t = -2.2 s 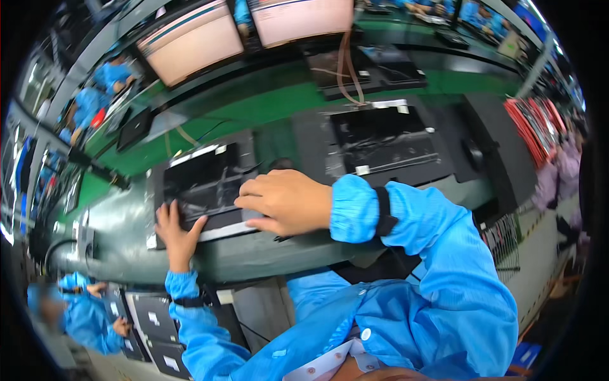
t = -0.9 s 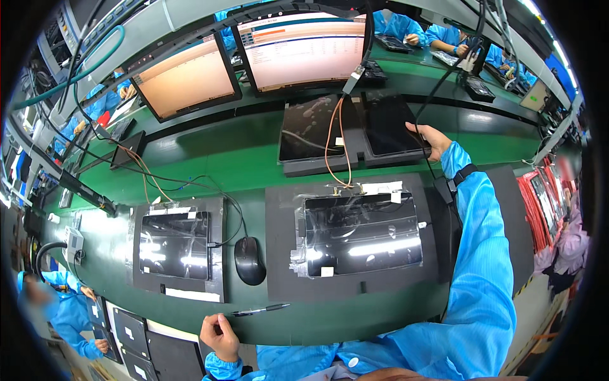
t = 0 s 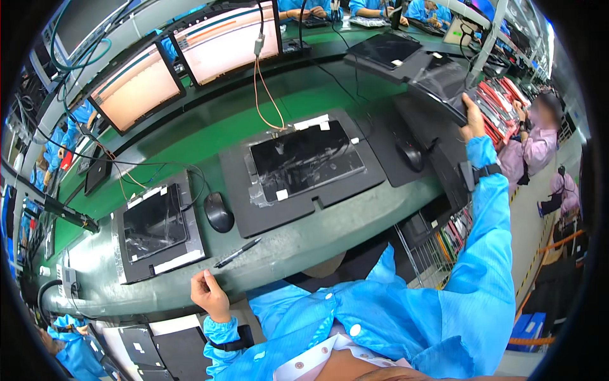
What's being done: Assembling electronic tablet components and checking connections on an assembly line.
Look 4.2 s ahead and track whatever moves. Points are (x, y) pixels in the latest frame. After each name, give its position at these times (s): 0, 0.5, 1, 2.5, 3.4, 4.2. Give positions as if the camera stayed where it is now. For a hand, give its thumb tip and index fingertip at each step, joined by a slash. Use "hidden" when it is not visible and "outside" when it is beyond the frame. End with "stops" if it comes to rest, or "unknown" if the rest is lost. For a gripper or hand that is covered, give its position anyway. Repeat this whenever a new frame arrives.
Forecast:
film-wrapped black tablet: (306, 160) (306, 160) (308, 157) (213, 307) (212, 303) (184, 354)
film-wrapped black tablet: (447, 86) (474, 159) stops
film-wrapped black tablet: (383, 50) (428, 102) stops
black foam tray: (411, 72) (448, 139) stops
black pen: (238, 252) (238, 252) hidden hidden (280, 271) (266, 250)
left hand: (203, 273)/(206, 275) (270, 271)/(269, 264) (293, 201)/(282, 173) (207, 319)/(204, 304) (206, 311)/(206, 297) (186, 374)/(179, 372)
right hand: (458, 92)/(454, 93) (487, 173)/(488, 188) (356, 142)/(349, 132) (253, 251)/(259, 245) (259, 277)/(251, 270) (320, 230)/(319, 222)

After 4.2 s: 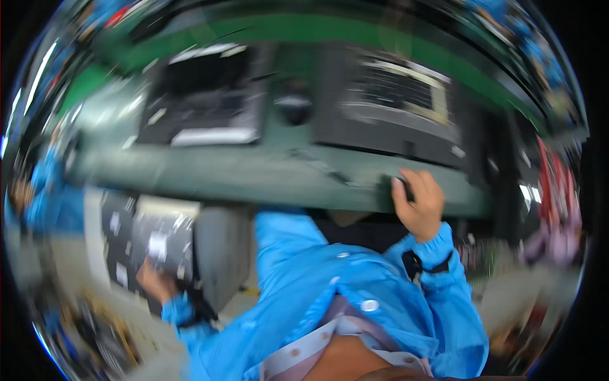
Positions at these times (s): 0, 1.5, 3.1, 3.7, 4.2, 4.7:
film-wrapped black tablet: (164, 238) (172, 247) stops
film-wrapped black tablet: (534, 223) (534, 223) (262, 143) (274, 125) (289, 127) (303, 130)
black cable with white plug: hidden (446, 159) hidden (381, 163) (365, 162) (394, 162)
left hand: (156, 262)/(150, 256) (304, 163)/(305, 160) (240, 178)/(256, 161) (253, 162)/(270, 148) unknown
right hand: (398, 182)/(404, 173) (486, 166)/(494, 156) (449, 149)/(455, 128) (389, 169)/(390, 154) (375, 171)/(367, 159) (405, 167)/(416, 158)

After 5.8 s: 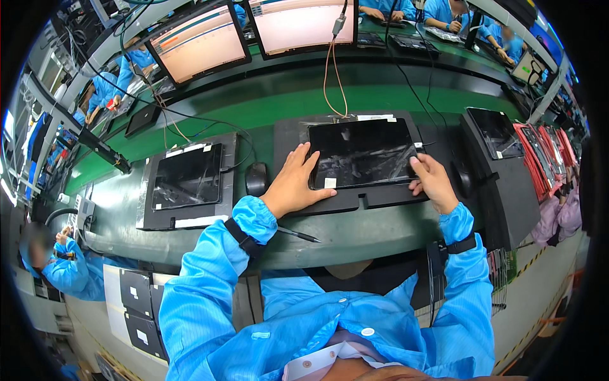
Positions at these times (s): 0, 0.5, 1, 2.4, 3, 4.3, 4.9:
film-wrapped black tablet: (187, 177) (187, 177) (187, 177) (187, 177) (187, 177) (171, 188) (174, 184)
black cable with dark plug: (226, 170) (226, 170) (226, 170) hidden hidden (234, 152) (239, 160)
left hand: (331, 194)/(315, 152) (327, 191)/(313, 153) (329, 190)/(316, 154) (273, 224)/(269, 235) (281, 227)/(278, 235) (196, 209)/(178, 185) (206, 203)/(192, 175)
right hand: (412, 161)/(409, 160) (402, 185)/(408, 160) (399, 181)/(409, 159) (463, 150)/(478, 120) (468, 133)/(488, 119) (236, 168)/(235, 152) (234, 167)/(239, 162)

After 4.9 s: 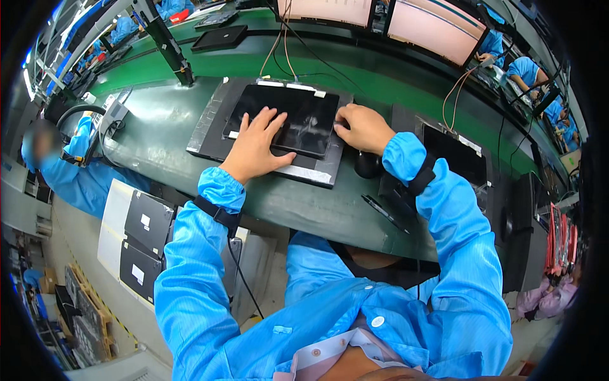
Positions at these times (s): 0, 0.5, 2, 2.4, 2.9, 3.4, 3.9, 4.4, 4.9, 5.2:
film-wrapped black tablet: (283, 118) (230, 163) (185, 324) (197, 316) (192, 313) (173, 301) stops
film-wrapped black tablet: (547, 205) (547, 205) (547, 205) (547, 205) (547, 205) (547, 205) (538, 199) (519, 192) (242, 216) (227, 208)
black cable with dark plug: (338, 122) (343, 118) (343, 118) (343, 118) (343, 118) (343, 118) (343, 118) (343, 118) (353, 111) (356, 112)
left hand: (287, 152)/(283, 116) (241, 200)/(236, 182) (165, 325)/(171, 318) (191, 317)/(173, 323) (234, 305)/(209, 290) (215, 298)/(198, 283) (236, 263)/(222, 244) (371, 203)/(404, 219) (238, 229)/(247, 214) (238, 225)/(245, 207)
right hand: (336, 128)/(341, 124) (387, 217)/(393, 198) (375, 185)/(380, 163) (350, 153)/(361, 131) (347, 152)/(356, 133) (349, 153)/(360, 129) (522, 200)/(533, 205) (519, 229)/(526, 217) (363, 121)/(356, 112) (362, 119)/(356, 109)

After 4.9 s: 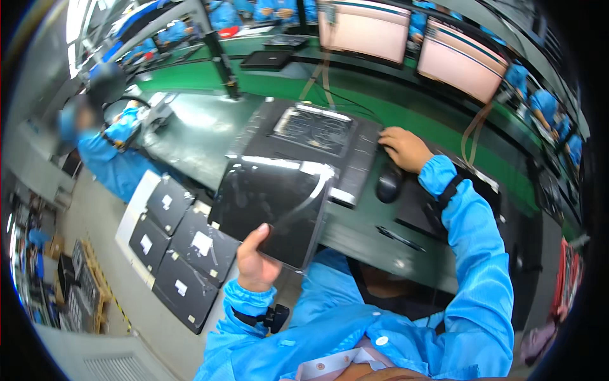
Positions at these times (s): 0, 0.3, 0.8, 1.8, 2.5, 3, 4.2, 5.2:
film-wrapped black tablet: (272, 210) (261, 201) (267, 177) (306, 164) (321, 137) (316, 135) (324, 137) (324, 137)
black foam tray: (544, 271) (544, 271) (544, 271) (544, 271) (544, 271) (544, 271) (496, 377) (520, 330)
black cable with dark plug: (383, 140) (385, 142) (360, 168) (355, 169) (370, 152) stops
left hand: (263, 228)/(274, 216) (264, 224)/(273, 210) (271, 198)/(278, 190) (312, 174)/(322, 172) (296, 161)/(283, 135) (272, 157)/(265, 127) (404, 252)/(407, 252) (398, 257)/(401, 256)
right hand: (390, 150)/(385, 142) (390, 149)/(385, 139) (373, 176)/(371, 165) (352, 186)/(355, 166) (345, 186)/(346, 164) (321, 196)/(335, 164) outside (538, 256)/(533, 258)

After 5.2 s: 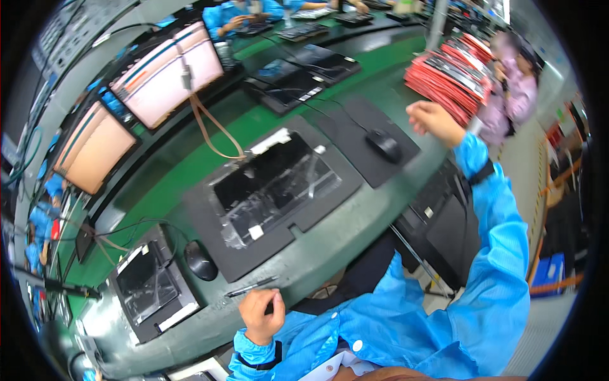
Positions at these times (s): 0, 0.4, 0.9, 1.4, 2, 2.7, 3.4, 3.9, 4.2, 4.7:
black foam tray: (304, 78) (304, 78) (291, 82) (283, 87) (316, 87) (408, 110) (398, 133) (398, 133) (398, 133) hidden
film-wrapped black tablet: (285, 83) (285, 83) (279, 93) (266, 99) (287, 91) (383, 90) (383, 96) (383, 96) (383, 96) hidden
film-wrapped black tablet: (325, 61) (325, 61) (314, 70) (305, 72) (344, 71) (431, 125) (431, 150) (431, 150) (431, 150) hidden
black cable with white plug: (320, 150) (320, 150) (320, 150) (320, 150) (320, 150) (320, 150) (326, 151) (343, 127) (324, 147) hidden
left hand: (277, 293)/(276, 293) (282, 298)/(280, 295) (282, 298)/(278, 293) (279, 294)/(277, 290) (275, 294)/(273, 290) (278, 285)/(277, 283) (302, 256)/(297, 243) (319, 240)/(304, 223) (306, 221)/(279, 191) (272, 217)/(263, 196)
right hand: (409, 112)/(408, 117) (344, 64)/(354, 55) (333, 70)/(352, 71) (319, 75)/(333, 76) (357, 68)/(360, 80) (448, 128)/(439, 133) (324, 152)/(328, 143) (346, 125)/(333, 121) (328, 148)/(323, 141) (336, 121)/(340, 112)

